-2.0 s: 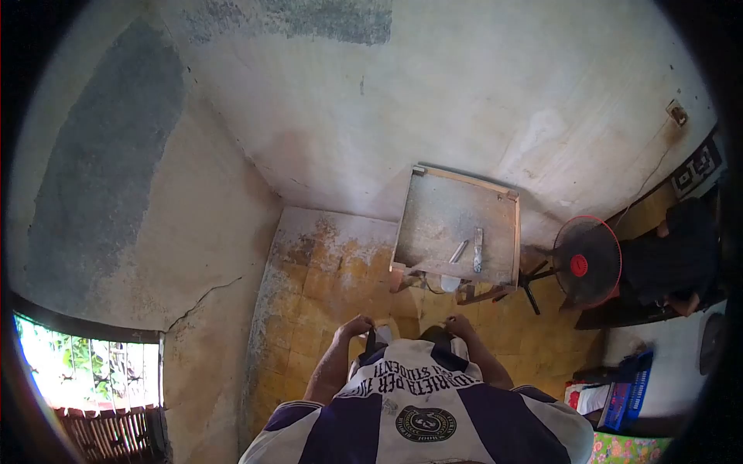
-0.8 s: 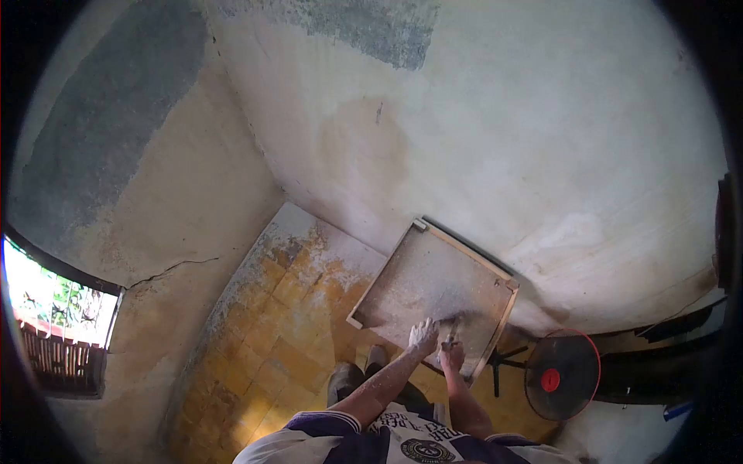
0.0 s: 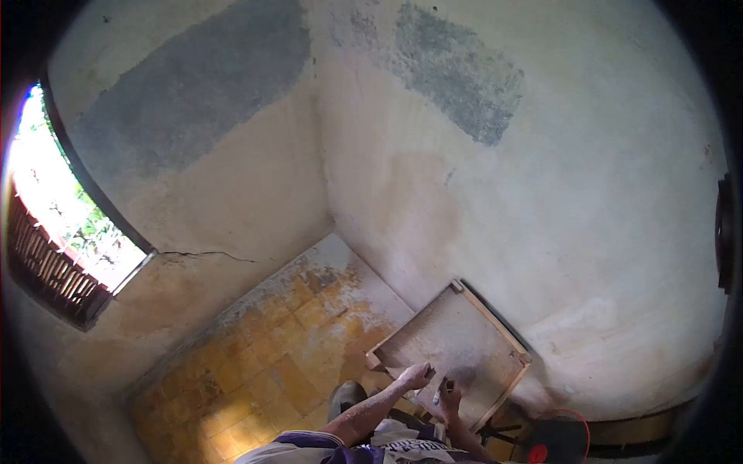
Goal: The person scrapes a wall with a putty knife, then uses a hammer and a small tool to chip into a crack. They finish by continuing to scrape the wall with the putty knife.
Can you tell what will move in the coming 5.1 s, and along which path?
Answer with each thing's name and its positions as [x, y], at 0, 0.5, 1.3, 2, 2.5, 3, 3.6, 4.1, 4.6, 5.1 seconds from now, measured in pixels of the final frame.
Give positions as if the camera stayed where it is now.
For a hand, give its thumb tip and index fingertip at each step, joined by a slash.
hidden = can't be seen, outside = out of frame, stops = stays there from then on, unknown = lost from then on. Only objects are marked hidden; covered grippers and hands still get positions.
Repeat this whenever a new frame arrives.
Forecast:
metal putty knife: [445, 389] [389, 325] [271, 264] [320, 162] [371, 98] [376, 72] [364, 44] [357, 48] [357, 43] [362, 37]
folded piece of sandpaper: [428, 371] [349, 337] [245, 268] [286, 211] [338, 159] [336, 117] [365, 80] [403, 65] [407, 59] [415, 53]
left hand: [430, 376]/[427, 370] [353, 344]/[351, 337] [240, 258]/[238, 263] [276, 198]/[277, 204] [335, 146]/[331, 148] [339, 93]/[334, 98] [343, 54]/[340, 46] [371, 41]/[374, 41] [370, 36]/[375, 36] [374, 32]/[379, 31]
right hand: [443, 381]/[444, 386] [389, 333]/[390, 333] [272, 274]/[279, 267] [317, 178]/[319, 177] [373, 107]/[368, 106] [368, 82]/[383, 77] [357, 55]/[373, 47] [358, 57]/[378, 56] [357, 54]/[375, 54] [360, 50]/[375, 50]

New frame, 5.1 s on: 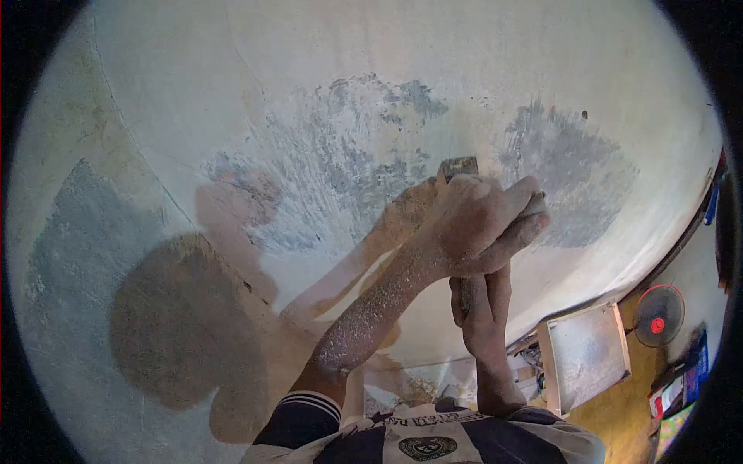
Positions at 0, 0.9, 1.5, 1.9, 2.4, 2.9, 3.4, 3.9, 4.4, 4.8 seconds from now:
metal putty knife: [466, 238] [462, 236] [457, 245] [451, 251] [451, 248] [442, 257] [441, 264] [442, 268] [426, 248] [423, 255]
folded piece of sandpaper: [535, 203] [530, 196] [527, 199] [525, 207] [529, 199] [515, 217] [513, 218] [510, 226] [501, 201] [496, 210]
left hand: [537, 228]/[521, 210] [533, 216]/[519, 200] [529, 228]/[516, 211] [523, 229]/[508, 214] [526, 226]/[511, 213] [515, 234]/[500, 221] [509, 240]/[493, 230] [508, 245]/[490, 235] [498, 225]/[478, 218] [496, 228]/[478, 219]
right hand: [473, 268]/[473, 238] [469, 263]/[474, 232] [463, 271]/[467, 240] [458, 273]/[464, 240] [457, 272]/[466, 235] [448, 275]/[453, 249] [446, 286]/[458, 250] [447, 289]/[454, 258] [432, 270]/[441, 236] [429, 279]/[439, 242]

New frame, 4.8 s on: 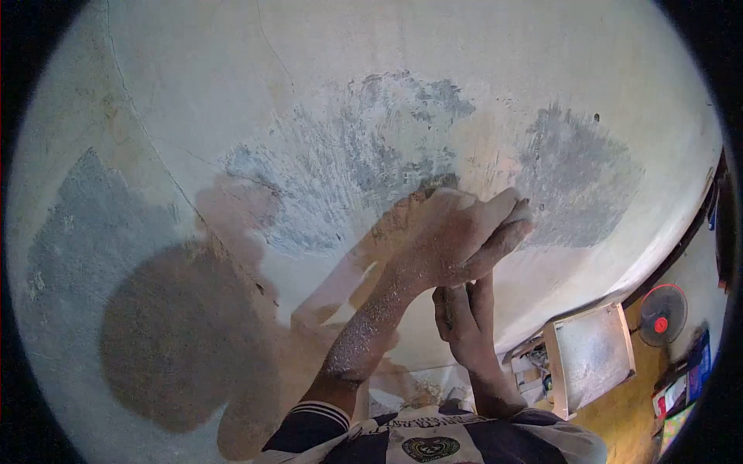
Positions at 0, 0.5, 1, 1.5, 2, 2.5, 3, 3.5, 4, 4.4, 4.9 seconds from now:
metal putty knife: [448, 253] [450, 243] [448, 256] [451, 253] [454, 245] [452, 241] [459, 248] [467, 243] [473, 262] [515, 284] [560, 271]
folded piece of sandpaper: [520, 208] [529, 191] [519, 207] [528, 206] [535, 200] [534, 193] [532, 196] [538, 188] [541, 211] [522, 285] [560, 285]
left hand: [521, 225]/[503, 217] [526, 218]/[505, 210] [521, 227]/[500, 217] [528, 224]/[510, 214] [534, 226]/[517, 209] [535, 220]/[512, 205] [538, 218]/[515, 209] [542, 208]/[520, 200] [546, 232]/[531, 212] [526, 297]/[523, 284] [559, 294]/[562, 282]
right hand: [454, 277]/[461, 241] [454, 268]/[467, 227] [453, 279]/[462, 242] [458, 273]/[464, 239] [461, 270]/[467, 235] [457, 263]/[463, 232] [463, 270]/[470, 233] [471, 268]/[476, 230] [479, 287]/[481, 249] [526, 312]/[516, 285] [548, 301]/[564, 273]

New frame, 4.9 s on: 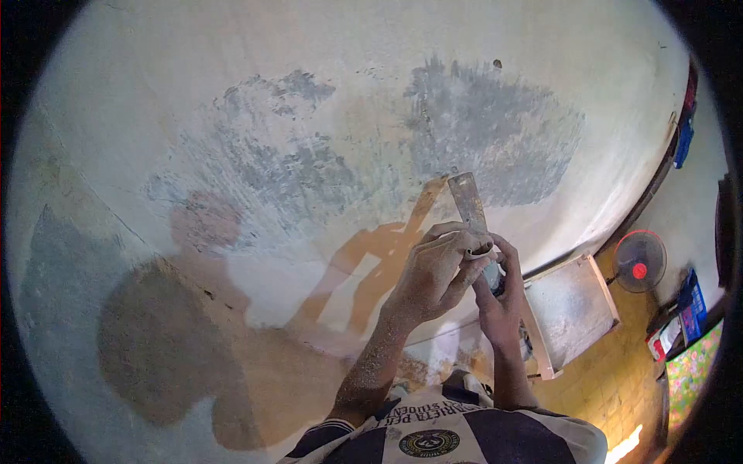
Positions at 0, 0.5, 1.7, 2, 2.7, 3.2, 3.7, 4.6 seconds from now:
metal putty knife: [481, 234] [558, 197] [588, 180] [591, 180] [589, 174] [590, 174] [589, 168] [592, 166]
folded piece of sandpaper: [479, 249] [577, 174] [612, 157] [614, 156] [615, 149] [618, 145] [618, 142] [618, 139]
left hand: [480, 259]/[482, 246] [576, 184]/[571, 173] [607, 169]/[602, 157] [613, 168]/[605, 158] [613, 160]/[606, 150] [615, 153]/[607, 147] [615, 148]/[608, 140] [616, 152]/[608, 137]
right hand: [475, 267]/[491, 235] [562, 227]/[560, 192] [600, 193]/[594, 182] [600, 194]/[596, 186] [597, 191]/[595, 180] [597, 189]/[592, 171] [597, 181]/[594, 167] [601, 178]/[598, 171]

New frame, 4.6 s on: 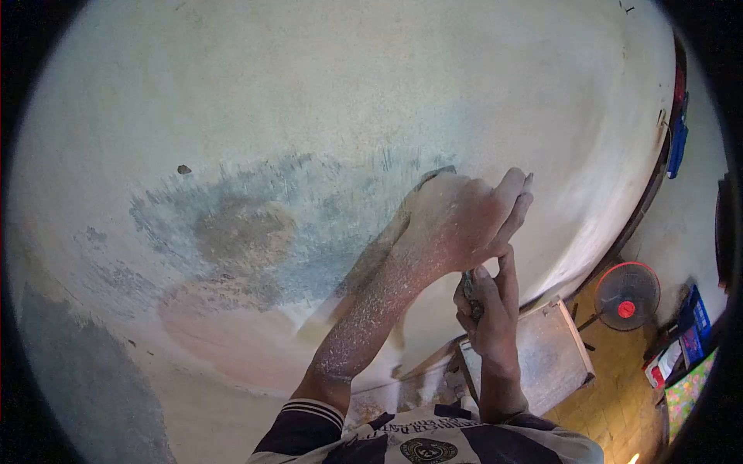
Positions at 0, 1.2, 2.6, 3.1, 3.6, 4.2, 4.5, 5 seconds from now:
metal putty knife: [461, 244] [460, 243] [459, 305] [464, 299] [464, 294] [457, 297] [458, 295] [462, 282]
folded piece of sandpaper: [527, 183] [528, 174] [499, 261] [508, 285] [504, 267] [500, 267] [500, 265] [512, 246]
left hand: [518, 211]/[506, 183] [510, 219]/[501, 176] [498, 274]/[488, 267] [507, 294]/[498, 283] [503, 278]/[493, 269] [499, 274]/[488, 267] [500, 270]/[491, 266] [505, 262]/[494, 256]
right hand: [480, 263]/[479, 250] [480, 253]/[480, 238] [468, 321]/[469, 308] [470, 319]/[477, 297] [460, 315]/[471, 300] [458, 312]/[464, 302] [459, 312]/[465, 299] [463, 305]/[470, 288]

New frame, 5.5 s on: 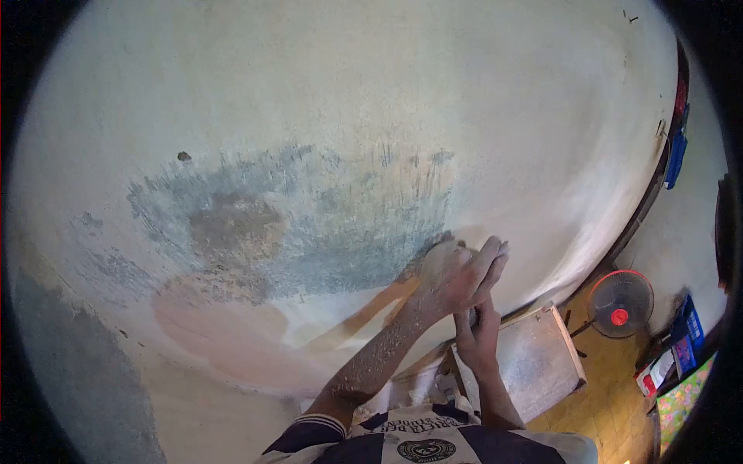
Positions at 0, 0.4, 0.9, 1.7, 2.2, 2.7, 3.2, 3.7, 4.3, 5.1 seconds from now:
metal putty knife: [460, 288] [459, 291] [455, 296] [456, 294] [450, 292] [339, 317] [285, 343] [183, 354] [112, 337] [100, 323]
folded piece of sandpaper: [503, 248] [500, 251] [495, 259] [499, 254] [498, 250] [369, 304] [279, 338] [174, 352] [102, 310] [83, 293]
left hand: [501, 257]/[489, 254] [498, 264]/[486, 260] [495, 262]/[482, 260] [498, 262]/[485, 258] [497, 263]/[486, 256] [373, 317]/[364, 305] [286, 347]/[277, 336] [180, 361]/[169, 350] [105, 320]/[105, 317] [87, 304]/[88, 307]
right hand: [458, 302]/[467, 284] [459, 310]/[465, 294] [453, 315]/[459, 301] [457, 306]/[462, 289] [445, 313]/[458, 286] [355, 348]/[366, 312] [307, 361]/[303, 341] [210, 373]/[208, 362] [124, 356]/[128, 341] [111, 330]/[114, 314]

